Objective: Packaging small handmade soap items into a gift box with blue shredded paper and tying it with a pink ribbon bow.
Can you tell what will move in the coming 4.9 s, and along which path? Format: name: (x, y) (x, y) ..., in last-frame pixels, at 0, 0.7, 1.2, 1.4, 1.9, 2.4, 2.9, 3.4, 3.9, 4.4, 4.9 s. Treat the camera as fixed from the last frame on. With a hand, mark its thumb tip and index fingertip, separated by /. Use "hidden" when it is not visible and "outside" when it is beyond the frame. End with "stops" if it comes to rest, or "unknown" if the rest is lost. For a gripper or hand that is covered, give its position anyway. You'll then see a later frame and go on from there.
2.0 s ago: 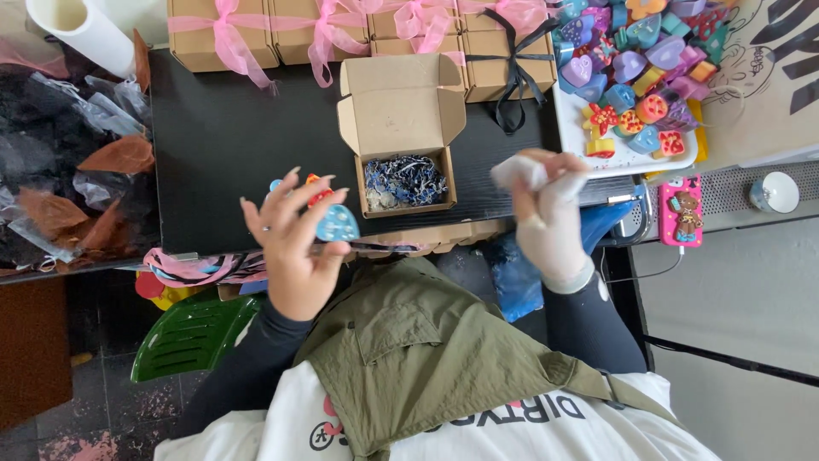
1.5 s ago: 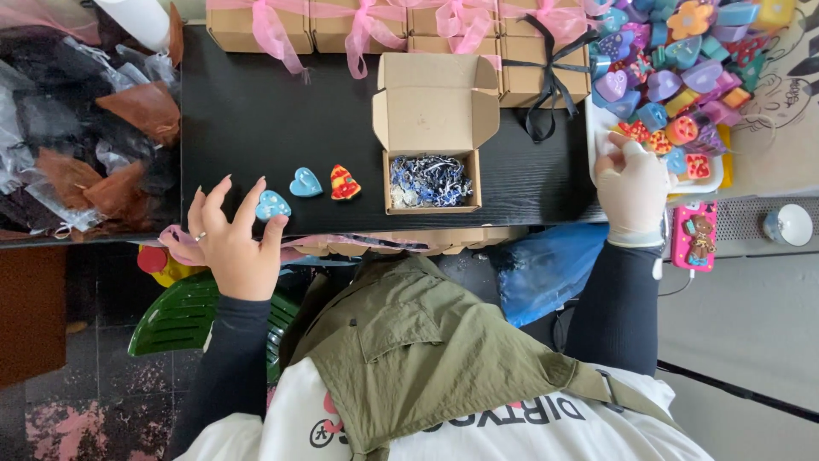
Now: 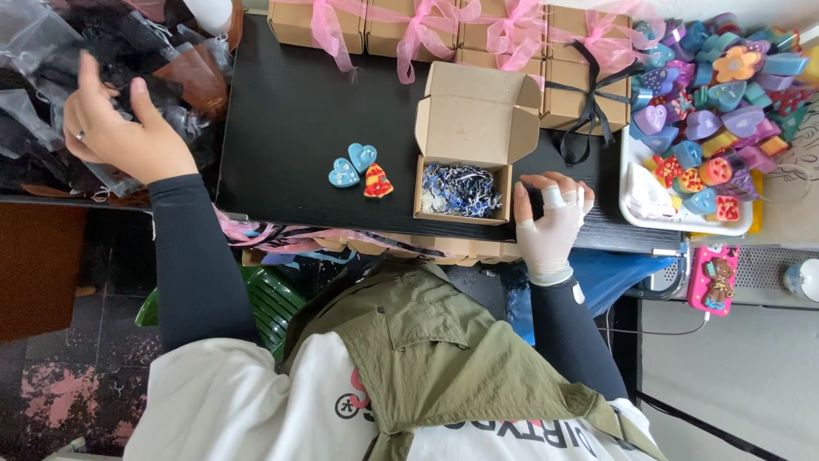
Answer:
sheer white organza pouch: hidden hidden hidden hidden hidden hidden hidden hidden (135, 97) (184, 109) (197, 151)
black organza pouch: hidden hidden hidden hidden hidden hidden (271, 92) (271, 92) (305, 160) (333, 215) (342, 233)
brown organza pouch: (195, 77) (195, 77) (195, 77) (195, 77) (195, 77) (195, 77) (214, 86) (160, 39) (223, 72) stops
left hand: (137, 83)/(90, 61) (82, 82)/(80, 78) (134, 106)/(143, 105) (195, 121)/(168, 114) (77, 83)/(77, 73) (191, 117)/(180, 118) (111, 86)/(111, 99) (90, 82)/(94, 99) (151, 85)/(132, 110) (155, 98)/(158, 82) (172, 121)/(186, 113)
right hand: (518, 187)/(525, 181) (516, 187)/(523, 182) (517, 190)/(519, 183) (517, 189)/(519, 182) (518, 188)/(520, 181) (516, 188)/(519, 184) (515, 188)/(517, 184) (515, 187)/(518, 183) (537, 191)/(545, 185) (369, 270)/(336, 241) (365, 243)/(340, 227)

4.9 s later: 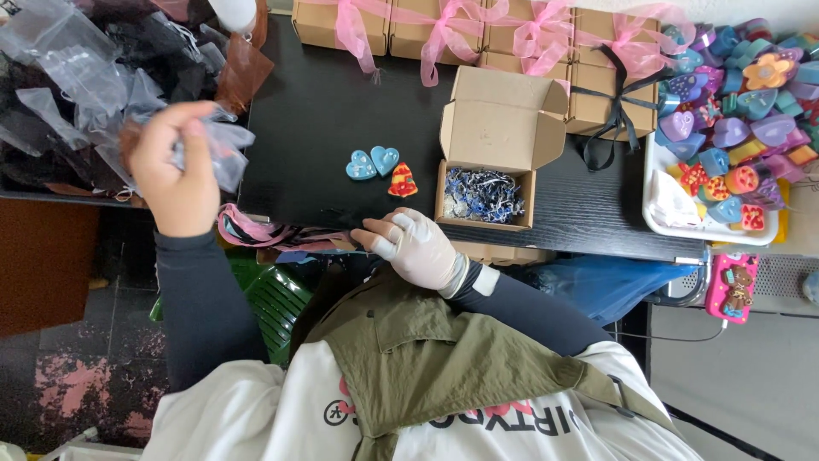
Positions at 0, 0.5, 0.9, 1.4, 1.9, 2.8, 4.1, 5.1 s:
sheer white organza pouch: (218, 151) (334, 245) (223, 127) (362, 210) (437, 242) (485, 242) (436, 284) (369, 243)
sheer white organza pouch: hidden hidden hidden hidden hidden (414, 255) (398, 242) hidden
black organza pouch: (361, 238) (392, 214) hidden hidden hidden hidden hidden hidden
left hand: (194, 121)/(208, 113) (347, 226)/(379, 199) (194, 99)/(158, 41) (348, 159)/(354, 126) (414, 202)/(454, 207) (431, 234)/(441, 237) (426, 235)/(438, 230) (380, 243)/(363, 234)
right hand: (379, 247)/(356, 230) (418, 224)/(428, 181) (460, 228)/(458, 199) (448, 235)/(445, 222) (446, 255)/(452, 239) (507, 255)/(510, 256) (466, 283)/(479, 282) (371, 180)/(350, 129)

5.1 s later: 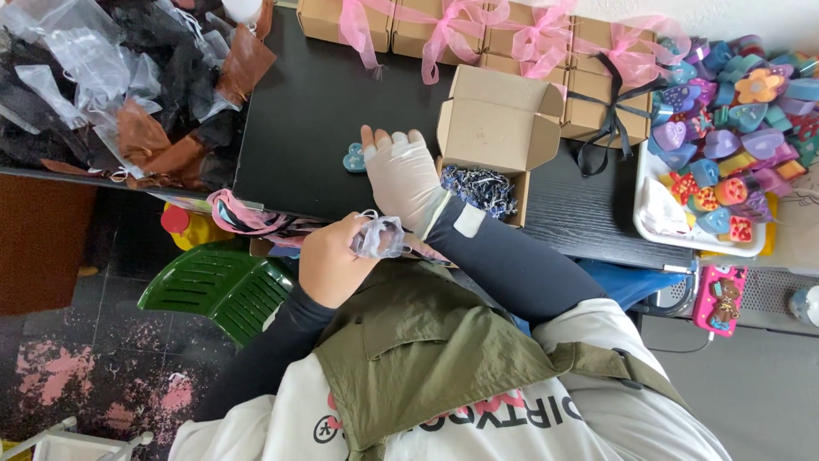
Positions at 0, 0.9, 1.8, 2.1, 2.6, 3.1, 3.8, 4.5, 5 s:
blue heart soap with white dots: (354, 159) (354, 159) (422, 197) (462, 243) (453, 245) (445, 235) (457, 274) (460, 288) (494, 275)
open cardboard box with blue shredded paper: (489, 164) (499, 163) (510, 165) stops
sheer white organza pouch: (379, 237) (378, 212) (368, 222) (417, 227) (451, 241) (453, 232) (472, 262) (477, 279) (502, 270)
left hand: (390, 238)/(373, 228) (380, 222)/(367, 210) (381, 217)/(366, 211) (434, 228)/(418, 220) (461, 255)/(451, 231) (479, 261)/(464, 229) (464, 235)/(473, 260) (453, 215)/(481, 193) (468, 275)/(505, 261)
right hand: (382, 175)/(365, 124) (397, 165)/(397, 129) (407, 225)/(409, 179) (466, 262)/(456, 226) (468, 264)/(463, 222) (460, 256)/(479, 245) (485, 281)/(505, 264) (526, 288)/(523, 278) (610, 296)/(615, 284)

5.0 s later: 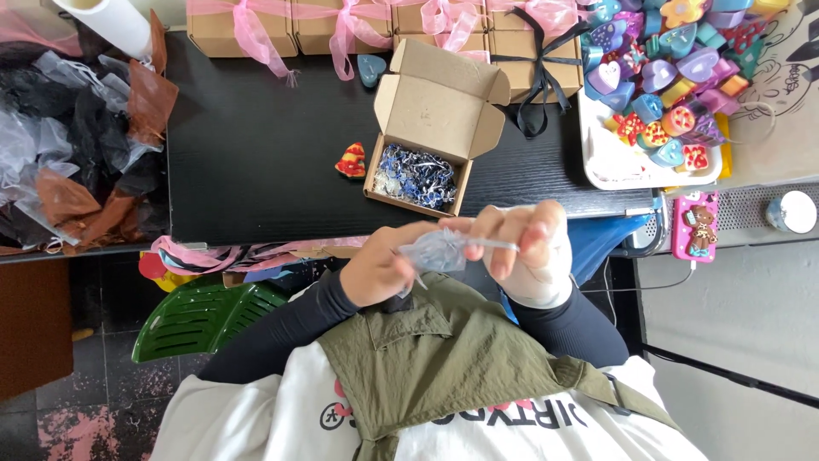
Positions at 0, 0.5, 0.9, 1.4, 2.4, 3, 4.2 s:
blue heart soap with white dots: (435, 256) (443, 223) (476, 160) (459, 179) stops
blue heart soap: (371, 69) (371, 69) (371, 69) (371, 69) (383, 68) (394, 126) (456, 254)
open cardboard box with blue shredded paper: (427, 146) (427, 146) (430, 147) (440, 155) (447, 151) stops
sheer white organza pouch: (435, 251) (440, 216) (470, 160) (449, 176) stops
left hand: (406, 264)/(448, 239) (447, 246)/(449, 240) (429, 212)/(419, 207) (449, 222)/(440, 220) (390, 97)/(367, 69) (410, 155)/(369, 116) (377, 190)/(409, 174)
right hand: (538, 251)/(534, 240) (455, 230)/(450, 207) (482, 170)/(490, 144) (454, 177)/(471, 169) (464, 191)/(483, 171) (469, 210)/(475, 182) (447, 285)/(439, 231)

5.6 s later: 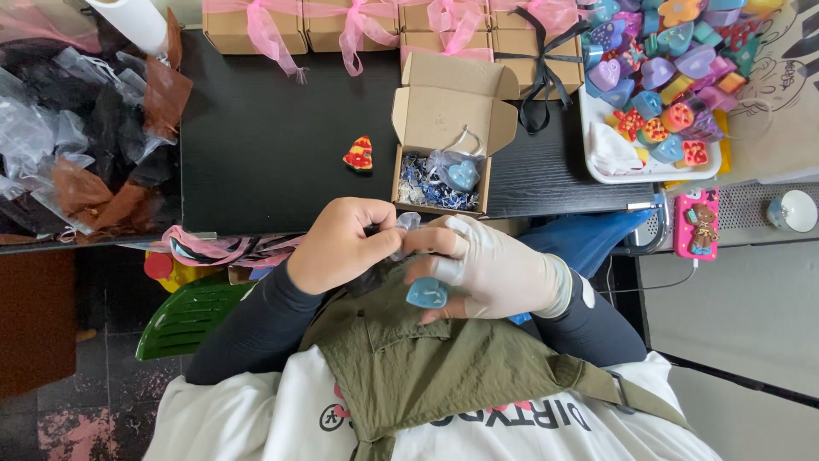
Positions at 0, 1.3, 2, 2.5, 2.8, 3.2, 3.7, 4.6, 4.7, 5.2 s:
blue heart soap: (426, 293) (436, 285) (431, 239) (421, 242) (417, 239) (430, 273) (413, 268) (399, 262) (408, 265) (426, 226)
sheer white organza pouch: (403, 230) (400, 232) (410, 240) (417, 245) (416, 239) (435, 266) (423, 256) (403, 264) (414, 264) (427, 221)
left hand: (402, 237)/(382, 247) (374, 237)/(398, 191) (390, 241)/(397, 214) (431, 265)/(419, 227) (444, 263)/(418, 227) (406, 297)/(452, 259) (418, 229)/(416, 251) (390, 198)/(420, 210) (406, 203)/(435, 204) (407, 199)/(406, 175)
right hand: (431, 328)/(413, 283) (426, 320)/(417, 264) (418, 276)/(421, 199) (424, 275)/(446, 234) (422, 265)/(438, 253) (467, 273)/(476, 256) (444, 266)/(463, 249) (466, 309)/(485, 286) (474, 277)/(456, 238) (450, 234)/(466, 228)

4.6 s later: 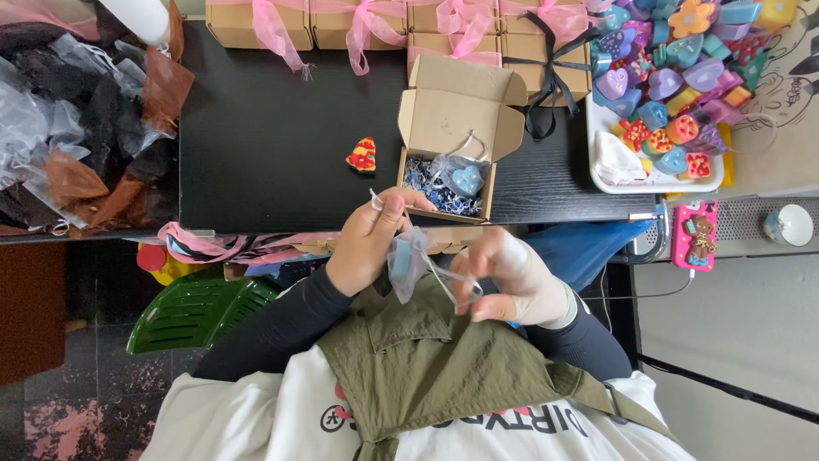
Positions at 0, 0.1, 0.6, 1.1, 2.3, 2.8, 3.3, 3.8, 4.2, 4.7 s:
blue heart soap: (402, 260) (410, 263) (428, 224) (417, 219) hidden (415, 171) stops
sheer white organza pouch: (406, 262) (417, 263) (430, 219) (421, 221) (413, 152) (417, 176) stops
left hand: (394, 196)/(422, 209) (411, 201)/(438, 203) (411, 197)/(410, 173) (416, 242)/(427, 189) (429, 165)/(414, 163) (408, 194)/(410, 186) (397, 187)/(406, 171) (348, 182)/(348, 173) (344, 169)/(327, 138) (368, 180)/(355, 138)
right hand: (469, 309)/(489, 286) (478, 277)/(460, 238) (453, 233)/(469, 228) (437, 250)/(452, 247) (459, 221)/(460, 210) (446, 224)/(453, 184) (427, 235)/(441, 198) (406, 222)/(415, 203) (421, 236)/(440, 206) (439, 229)/(453, 204)

